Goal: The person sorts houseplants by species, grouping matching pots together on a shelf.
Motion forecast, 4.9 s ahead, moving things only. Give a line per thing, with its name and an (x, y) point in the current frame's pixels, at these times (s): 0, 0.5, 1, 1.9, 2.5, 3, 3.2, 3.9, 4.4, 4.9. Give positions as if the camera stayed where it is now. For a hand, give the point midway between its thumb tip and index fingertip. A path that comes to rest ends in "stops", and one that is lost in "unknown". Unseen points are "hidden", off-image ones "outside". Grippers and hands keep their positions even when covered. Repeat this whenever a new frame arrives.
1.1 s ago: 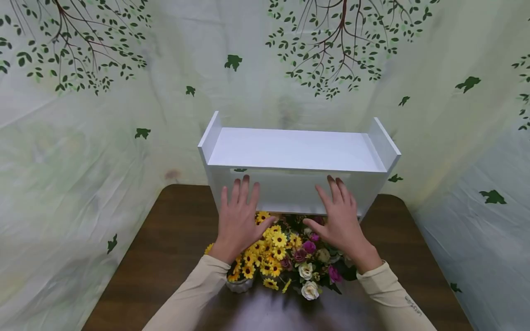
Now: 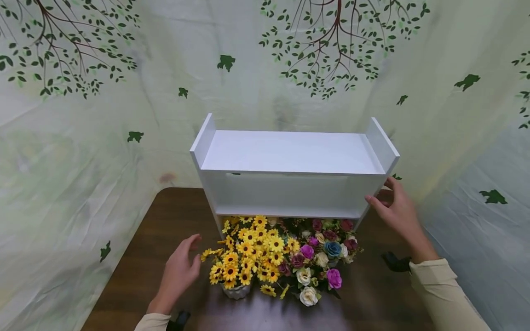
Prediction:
sunflowers in white pot with twine: (234, 268) (234, 268) (234, 267) (224, 266) (211, 250) (216, 205) (223, 189) (268, 121) (305, 111) (318, 120)
left hand: (192, 245) (205, 277) (232, 277) (224, 277) (211, 259) (218, 221) (223, 206) (263, 141) (295, 129) (307, 133)

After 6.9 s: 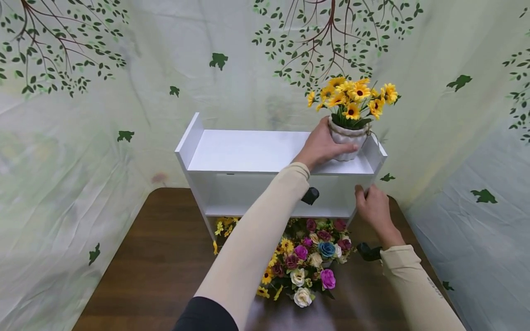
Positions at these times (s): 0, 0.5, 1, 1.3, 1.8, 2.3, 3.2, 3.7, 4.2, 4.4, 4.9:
sunflowers in white pot: (229, 232) (229, 232) (229, 232) (229, 232) (229, 232) (243, 241) (240, 240) (238, 240) (228, 242) (217, 245) (206, 222)
left hand: (337, 131) (322, 138) (231, 219) (210, 254) (223, 255) (226, 247) (226, 247) (225, 248) (219, 253) (210, 255) (205, 241)

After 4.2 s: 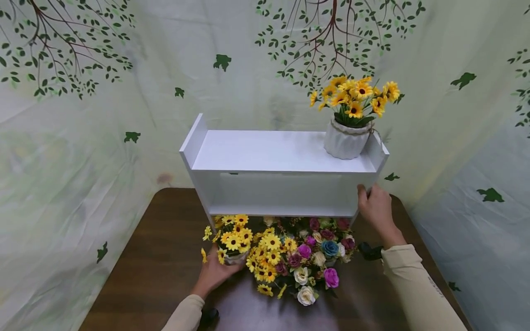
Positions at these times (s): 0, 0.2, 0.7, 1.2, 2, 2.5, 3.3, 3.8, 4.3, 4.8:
sunflowers in white pot: (232, 241) (221, 243) (210, 220) (212, 167) (252, 85) (282, 99) (293, 111) stops
left hand: (223, 251) (214, 254) (209, 239) (208, 184) (245, 107) (272, 116) (284, 126) (281, 125) (246, 195) (227, 256)

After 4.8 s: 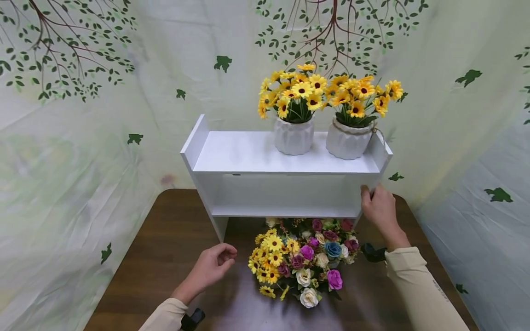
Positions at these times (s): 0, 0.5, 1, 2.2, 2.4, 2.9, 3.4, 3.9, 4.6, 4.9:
sunflowers in white pot: (272, 262) (272, 262) (271, 262) (267, 260) (266, 260) (240, 239) (213, 197) (208, 129) (220, 89) (225, 102)
left hand: (229, 257) (254, 271) (260, 269) unknown

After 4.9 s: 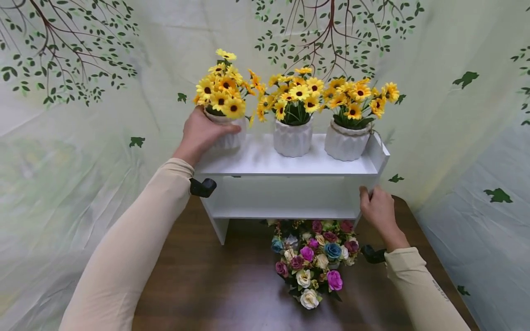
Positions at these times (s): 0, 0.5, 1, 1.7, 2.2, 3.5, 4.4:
sunflowers in white pot: (225, 105) (234, 108) (234, 112) stops
left hand: (221, 116) (228, 121) (227, 124) (226, 127) (212, 169) (269, 242) (270, 241)

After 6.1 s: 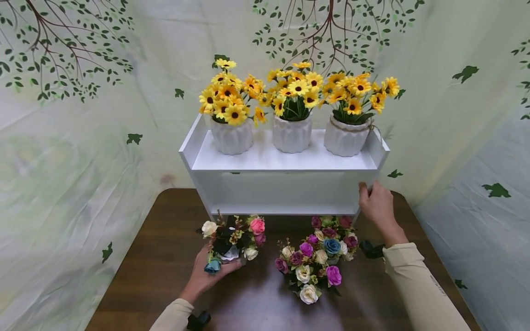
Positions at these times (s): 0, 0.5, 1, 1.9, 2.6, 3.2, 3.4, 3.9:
pot of cream, pink and blue roses: (233, 243) (224, 231) (247, 202) (310, 193) (323, 190) (331, 187) stops
left hand: (225, 249) (219, 241) (241, 212) (292, 196) (308, 186) (315, 181) stops

